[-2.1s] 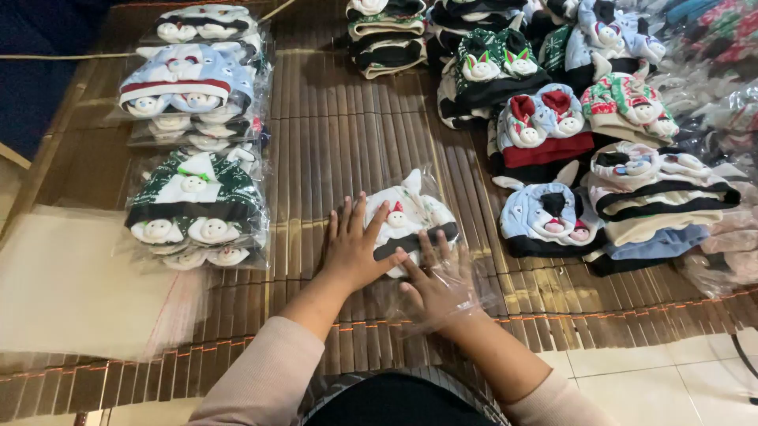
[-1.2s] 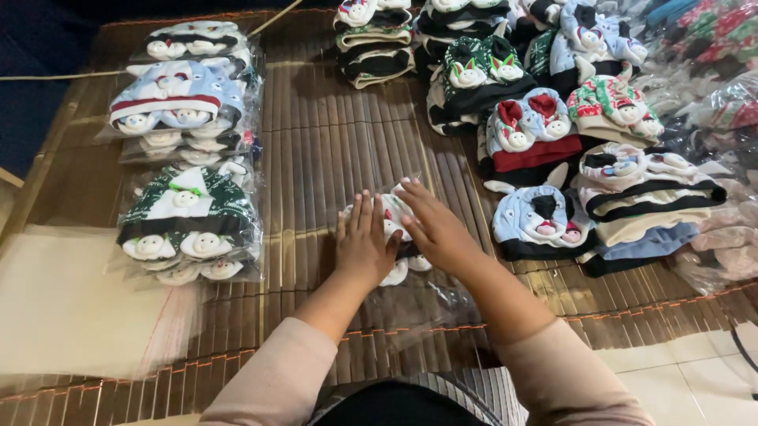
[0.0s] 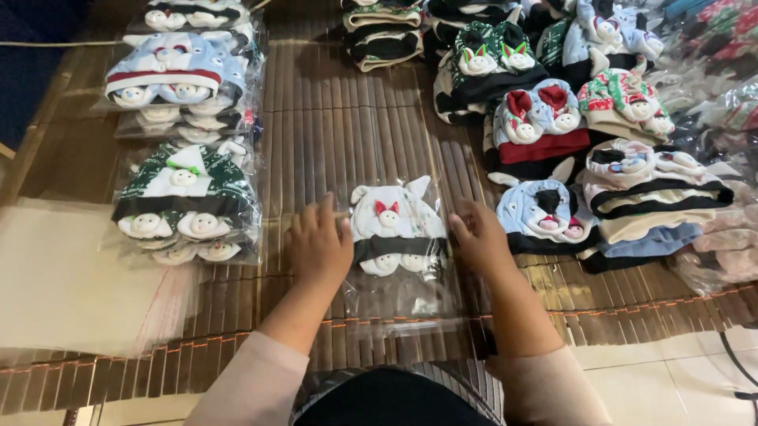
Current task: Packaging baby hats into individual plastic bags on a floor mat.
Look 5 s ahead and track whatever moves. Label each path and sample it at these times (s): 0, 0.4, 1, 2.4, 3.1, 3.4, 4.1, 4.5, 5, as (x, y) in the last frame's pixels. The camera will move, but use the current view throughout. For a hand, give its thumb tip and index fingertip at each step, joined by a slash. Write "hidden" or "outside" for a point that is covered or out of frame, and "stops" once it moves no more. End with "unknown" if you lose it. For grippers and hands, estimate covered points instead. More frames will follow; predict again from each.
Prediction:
left hand: (346, 224)/(330, 195) (342, 274)/(329, 250) (346, 279)/(329, 259) (347, 259)/(338, 224) (342, 290)/(354, 275) (340, 290)/(339, 260) (406, 222)/(391, 190) stops
right hand: (453, 217)/(459, 211) (454, 265)/(456, 255) (458, 277)/(460, 271) (465, 250)/(466, 246) (458, 289)/(457, 280) (463, 281)/(461, 277) (404, 221)/(404, 190) stops

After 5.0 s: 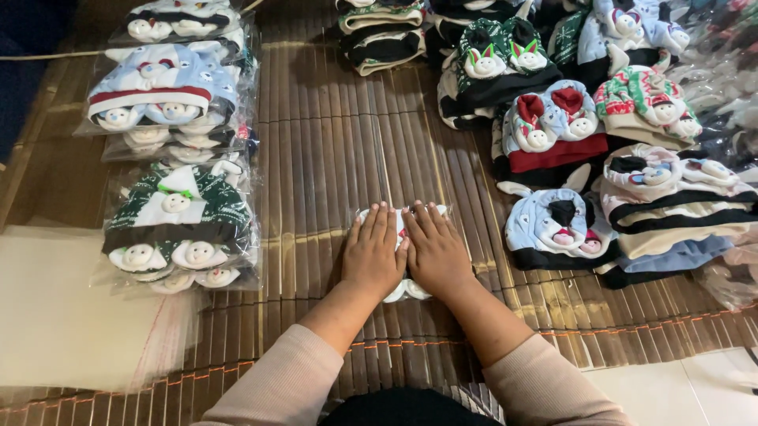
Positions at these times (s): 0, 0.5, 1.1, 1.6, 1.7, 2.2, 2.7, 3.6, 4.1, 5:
bagged white baby hat set with red bow: (403, 251) (403, 252) (401, 254) (400, 263) (402, 263) (398, 270) (397, 269) (189, 199) (181, 213) (176, 215)
left hand: (407, 242)/(392, 210) (405, 244)/(391, 210) (407, 247)/(380, 209) (404, 252)/(366, 210) (401, 250)/(363, 213) (379, 251)/(345, 220) (355, 282)/(334, 274) (115, 221)/(111, 182) (198, 210)/(168, 169) (229, 211)/(196, 178)
right hand: (408, 242)/(404, 209) (409, 245)/(405, 212) (408, 245)/(411, 209) (410, 252)/(413, 215) (413, 250)/(417, 214) (423, 262)/(427, 226) (398, 313)/(390, 274) (449, 314)/(448, 289) (455, 311)/(448, 293) (558, 283)/(554, 235)

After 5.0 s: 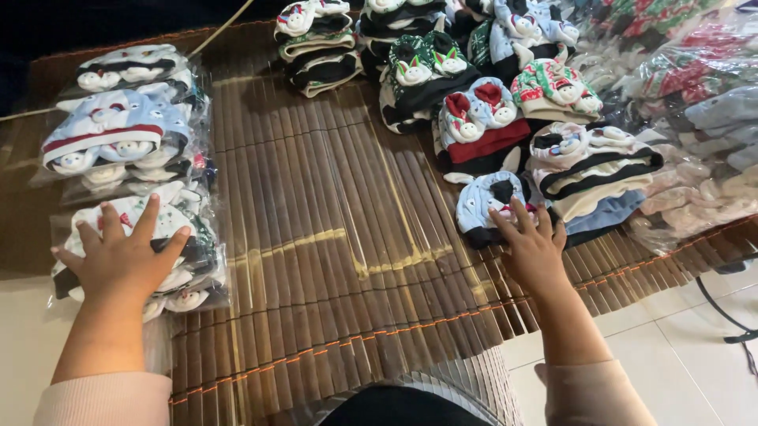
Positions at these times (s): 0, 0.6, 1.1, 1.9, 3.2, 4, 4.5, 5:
light blue baby hat with white ears: (500, 209) (398, 240) (390, 242) (389, 242) (365, 187) (367, 259) (371, 258) (371, 253)
light blue baby bootie: (529, 204) (426, 232) (414, 241) (462, 233) (455, 238) (455, 238) (473, 231) (403, 264)
light blue baby bootie: (497, 200) (396, 231) (381, 241) (292, 245) hidden (292, 247) stops
left hand: (186, 230)/(151, 203) (341, 259)/(334, 221) (375, 268)/(379, 248) (340, 284)/(342, 248) (297, 222)/(302, 181) (360, 283)/(378, 260) (373, 265)/(380, 252) (374, 248)/(376, 234)
right hand: (507, 254)/(494, 210) (388, 266)/(383, 255) (409, 275)/(403, 244) (418, 292)/(415, 255) (441, 201)/(408, 174) (411, 308)/(381, 258) (465, 254)/(456, 233) (414, 299)/(403, 279)

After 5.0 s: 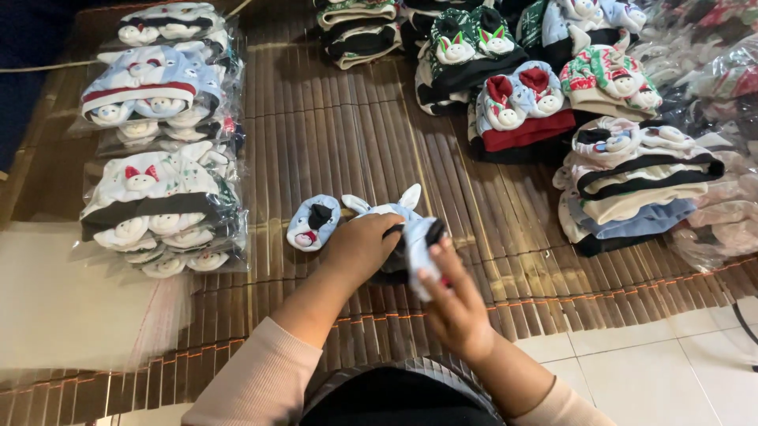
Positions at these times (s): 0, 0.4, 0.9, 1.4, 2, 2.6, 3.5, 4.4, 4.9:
light blue baby bootie: (424, 254) (425, 255) (433, 255) (392, 283) stops
light blue baby bootie: (313, 224) (313, 224) (313, 224) (313, 224) (317, 219) (458, 234) (389, 261) (370, 291) (370, 291)
left hand: (394, 235)/(398, 221) (400, 233)/(404, 218) (399, 244)/(414, 236) (386, 248)/(387, 249) (391, 278)/(396, 262) (376, 268)/(373, 257) (371, 251)/(374, 240) (346, 284)/(374, 254) (344, 276)/(360, 269)
right hand: (431, 291)/(422, 269) (413, 277)/(396, 264) (428, 271)/(423, 262) (354, 275)/(341, 256) (321, 236)/(314, 222) (483, 238)/(481, 223) (377, 280)/(370, 258) (393, 309)/(388, 289) (438, 277)/(430, 260)

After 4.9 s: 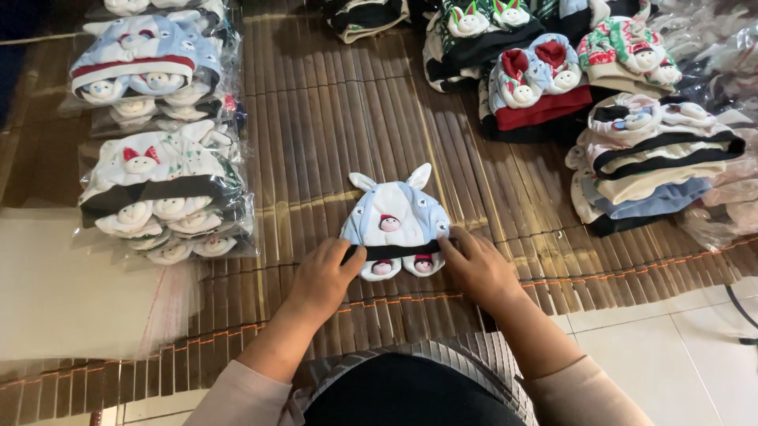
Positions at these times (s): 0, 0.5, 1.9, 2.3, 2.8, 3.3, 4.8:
light blue baby hat with white ears: (396, 221) (397, 225) (391, 221) (391, 224) (391, 218) (386, 211) (427, 218)
light blue baby bootie: (423, 263) (423, 263) (423, 263) (423, 263) (394, 267) hidden hidden
left hand: (351, 256)/(367, 249) (356, 267)/(363, 237) (364, 231)/(330, 233) (370, 233)/(331, 223) (370, 227)/(351, 207) (386, 240)/(388, 225) outside
right hand: (447, 255)/(439, 238) (454, 253)/(453, 234) (428, 230)/(449, 219) (417, 237)/(439, 221) (418, 232)/(433, 209) (379, 224)/(396, 192) (440, 231)/(431, 215)

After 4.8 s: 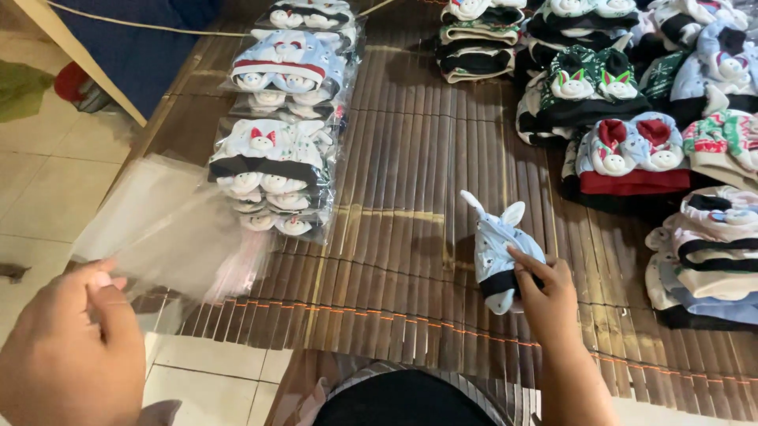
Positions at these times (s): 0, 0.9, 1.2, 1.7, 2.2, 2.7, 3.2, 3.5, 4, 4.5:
light blue baby hat with white ears: (507, 256) (572, 280) (563, 271) (549, 265) (564, 267) (502, 328) (519, 299) (526, 284) (504, 269) (486, 266)
clear plastic bag: (166, 231) (445, 224) (439, 212) (439, 199) (436, 200) (440, 200) (442, 202) (445, 202) (442, 206) (431, 215)
left hand: (91, 288)/(102, 274) (432, 263)/(442, 256) (428, 269)/(439, 258) (440, 259)/(442, 253) (427, 244)/(430, 236) (439, 246)/(437, 245) (441, 256)/(452, 248) (456, 252)/(462, 240) (466, 263)/(473, 250) (474, 265)/(479, 257)
right hand: (518, 271)/(512, 253) (581, 298)/(583, 275) (573, 296)/(570, 271) (549, 297)/(542, 274) (552, 292)/(563, 270) (521, 355)/(505, 329) (530, 318)/(523, 293) (528, 311)/(529, 280) (508, 300)/(553, 284) (491, 308)/(519, 288)

